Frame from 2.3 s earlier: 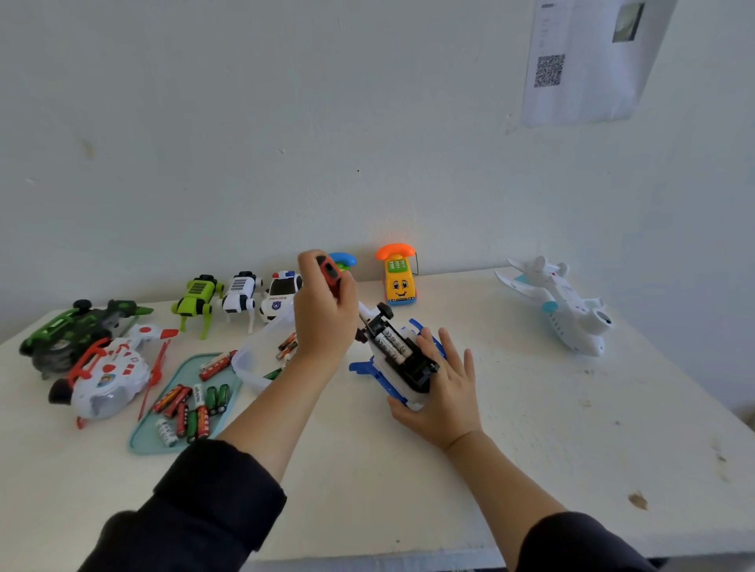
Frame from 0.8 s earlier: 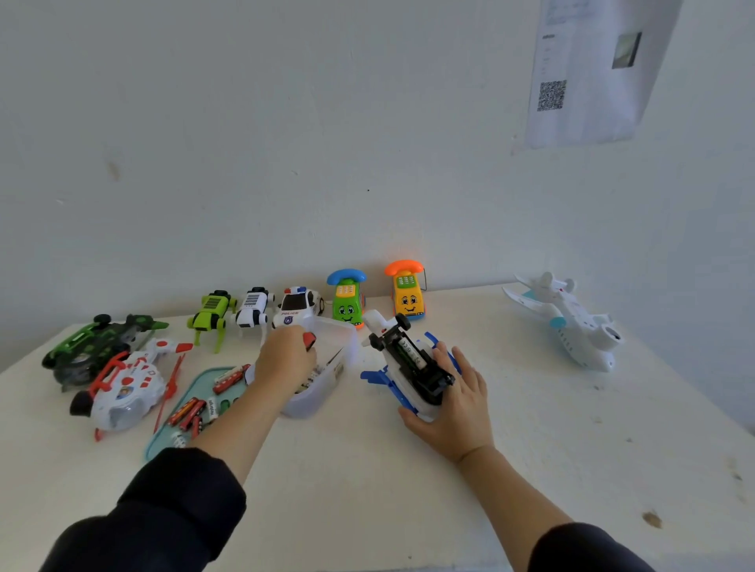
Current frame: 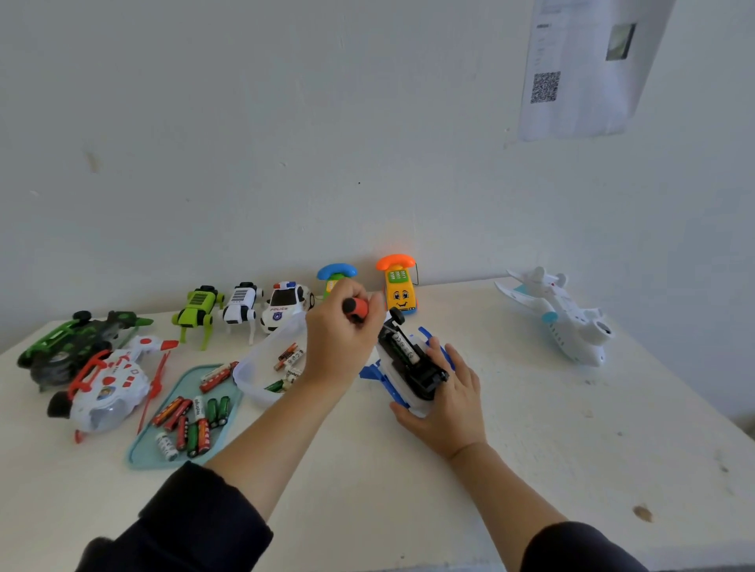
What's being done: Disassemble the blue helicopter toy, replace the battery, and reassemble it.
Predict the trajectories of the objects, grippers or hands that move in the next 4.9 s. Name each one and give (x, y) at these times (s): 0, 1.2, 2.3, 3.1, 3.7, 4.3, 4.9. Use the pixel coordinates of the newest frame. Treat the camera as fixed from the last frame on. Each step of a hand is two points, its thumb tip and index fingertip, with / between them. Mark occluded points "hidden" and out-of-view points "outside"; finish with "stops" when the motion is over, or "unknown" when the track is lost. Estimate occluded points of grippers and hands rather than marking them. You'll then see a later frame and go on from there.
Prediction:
red-handled screwdriver: (357, 309) (412, 426) (331, 323) (371, 319) (411, 323) (368, 315) (323, 313)
left hand: (378, 290)/(367, 308) (432, 396)/(422, 403) (332, 308)/(324, 306) (388, 319)/(376, 309) (418, 322)/(411, 316) (385, 311)/(373, 307) (310, 292)/(313, 299)
right hand: (394, 400)/(426, 338) (414, 382)/(430, 328) (397, 400)/(424, 343) (395, 400)/(428, 337) (398, 400)/(422, 342) (398, 401)/(424, 341) (410, 394)/(431, 345)

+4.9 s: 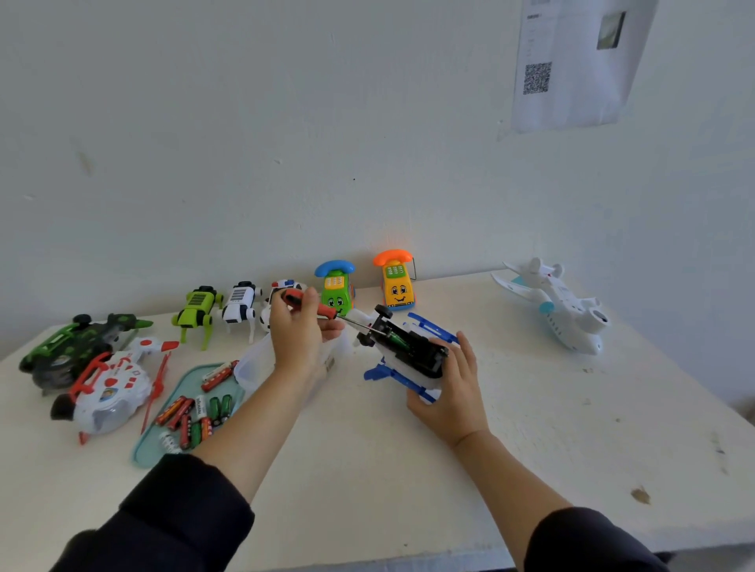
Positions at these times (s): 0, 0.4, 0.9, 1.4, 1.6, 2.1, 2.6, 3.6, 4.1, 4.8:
red-handled screwdriver: (321, 309) (352, 281) (390, 342) (345, 367) (327, 377) (235, 337) (268, 390) (265, 401) stops
clear plastic container: (260, 363) (260, 363) (260, 363) (303, 360) (299, 346) (293, 362) stops
green battery: (398, 341) (404, 345) (401, 346) (356, 341) (340, 340) stops
left hand: (308, 288)/(310, 296) (358, 276)/(365, 274) (405, 345)/(405, 340) (304, 392)/(286, 386) (317, 384)/(312, 390) (249, 325)/(241, 320) (271, 391)/(272, 385) (229, 396)/(226, 390) (234, 380)/(233, 369) (378, 339)/(375, 343)
right hand: (410, 387)/(429, 338) (407, 385)/(430, 336) (404, 391)/(425, 338) (403, 388)/(426, 336) (402, 390)/(426, 340) (403, 390)/(429, 345) (387, 387)/(421, 355) (382, 396)/(420, 358) (377, 393)/(414, 359) (374, 396)/(408, 356)

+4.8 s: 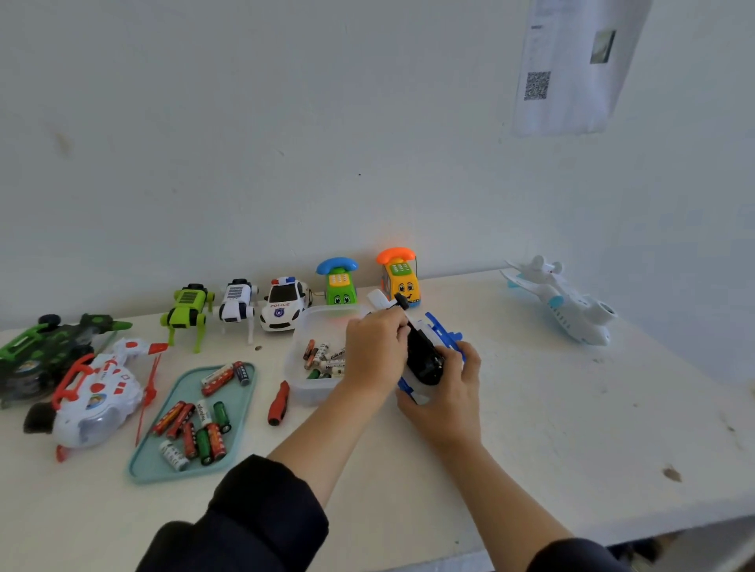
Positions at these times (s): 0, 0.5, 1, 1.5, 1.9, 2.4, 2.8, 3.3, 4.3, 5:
green battery: (222, 416) (222, 416) (222, 416) (222, 416) (244, 389) (272, 353) (296, 323) (400, 322) (402, 336) (403, 337)
left hand: (403, 332)/(402, 335) (399, 339)/(397, 336) (387, 348)/(392, 335) (401, 342)/(407, 341) (286, 312)/(287, 309) (224, 402)/(222, 393) (304, 332)/(300, 324) (406, 322)/(402, 319) (307, 327)/(308, 337) (217, 405)/(211, 403)

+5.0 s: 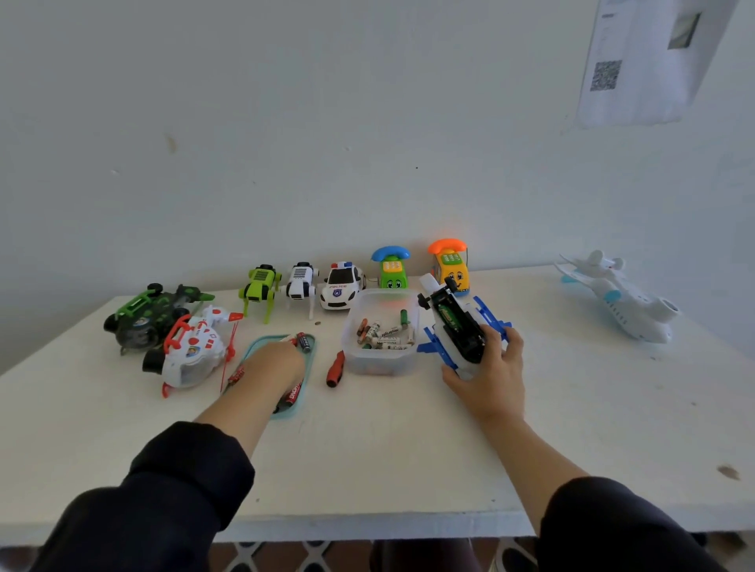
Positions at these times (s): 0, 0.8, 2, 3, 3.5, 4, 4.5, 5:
blue and white toy helicopter: (458, 329) (469, 332) (468, 324) (472, 324) (469, 316) (487, 336) (492, 341) (490, 340)
red-handled screwdriver: (336, 368) (336, 368) (336, 368) (336, 368) (336, 368) (324, 329) (409, 236) (413, 243)
left hand: (285, 365)/(279, 363) (455, 305)/(457, 297) (472, 324)/(443, 268) (459, 298)/(431, 277) (335, 356)/(311, 362) (327, 327)/(321, 331) (390, 219)/(395, 224) (427, 242)/(411, 228)
right hand: (444, 366)/(479, 326) (446, 364)/(483, 327) (449, 360)/(488, 326) (446, 366)/(472, 318) (474, 356)/(471, 315) (510, 337)/(481, 305) (483, 315)/(484, 315) (474, 307)/(486, 314)

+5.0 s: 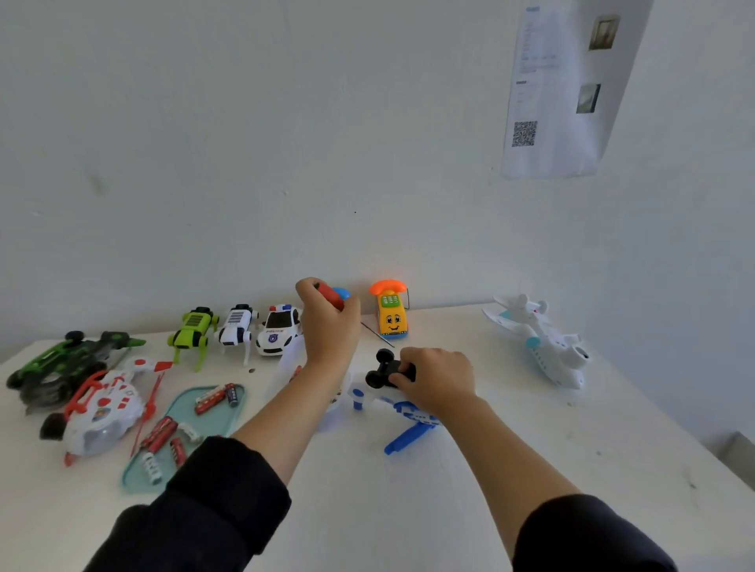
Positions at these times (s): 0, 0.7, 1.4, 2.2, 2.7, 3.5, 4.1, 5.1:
red-handled screwdriver: (334, 298) (332, 305) (379, 293) (382, 303) (379, 301) stops
left hand: (344, 301)/(328, 286) (342, 306)/(325, 292) (387, 274)/(380, 281) (388, 276)/(386, 265) (372, 274)/(381, 261) (382, 274)/(359, 284) (380, 284)/(370, 279) (388, 280)/(375, 279)
right hand: (393, 363)/(404, 370) (392, 364)/(394, 361) (392, 363)/(392, 359) stops

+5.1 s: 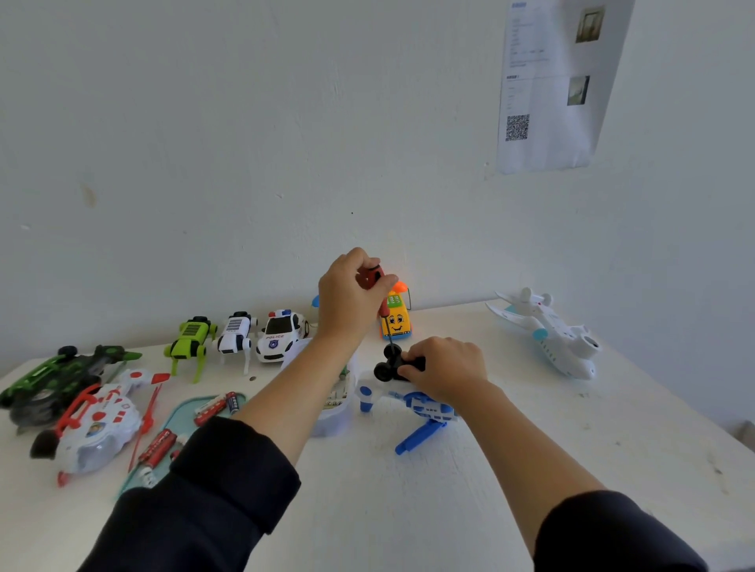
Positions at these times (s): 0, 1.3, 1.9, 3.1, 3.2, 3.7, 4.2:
blue and white toy helicopter: (418, 394) (418, 395) (418, 396) (418, 397) (417, 397) (420, 396) (452, 384)
red-handled screwdriver: (380, 292) (388, 288) (381, 288) (382, 293) (363, 293) (332, 300) (371, 455)
left hand: (392, 273)/(378, 272) (397, 269)/(391, 255) (403, 279)/(378, 273) (385, 282)/(389, 263) (365, 278)/(365, 268) (338, 292)/(337, 290) (372, 449)/(365, 425)
right hand: (400, 358)/(398, 350) (400, 358)/(398, 352) (400, 360)/(398, 354) (399, 361)/(399, 355) (400, 362)/(403, 357) (401, 361)/(415, 355) (430, 384)/(452, 357)

